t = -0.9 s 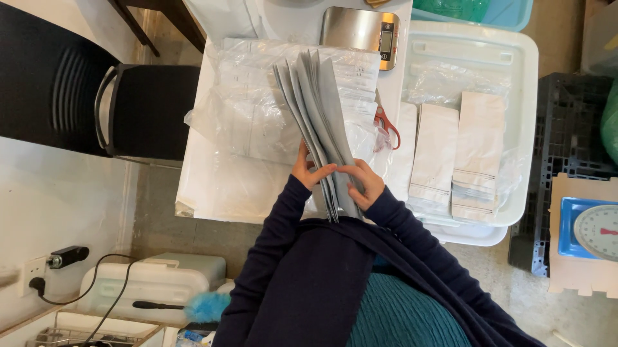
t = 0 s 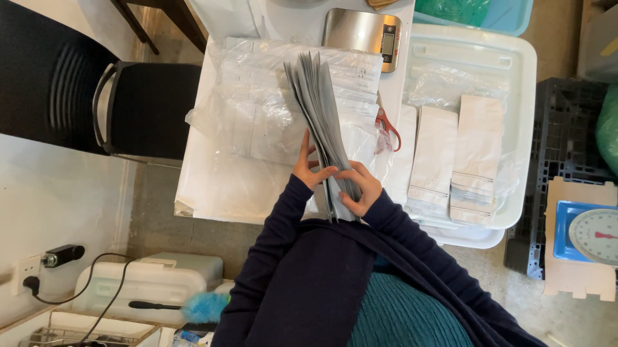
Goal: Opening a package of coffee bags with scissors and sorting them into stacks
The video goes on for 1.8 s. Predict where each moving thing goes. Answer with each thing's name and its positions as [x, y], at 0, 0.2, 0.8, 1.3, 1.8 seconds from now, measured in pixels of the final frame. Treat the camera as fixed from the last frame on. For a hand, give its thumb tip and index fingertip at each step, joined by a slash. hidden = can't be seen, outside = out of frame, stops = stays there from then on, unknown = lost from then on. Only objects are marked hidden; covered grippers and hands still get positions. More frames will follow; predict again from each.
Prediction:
single gray coffee bag: hidden hidden hidden [339, 151] [339, 135]
right hand: [336, 193]/[335, 179] [337, 191]/[337, 178] [331, 185]/[343, 152] [345, 140]/[339, 135] [337, 145]/[330, 142]

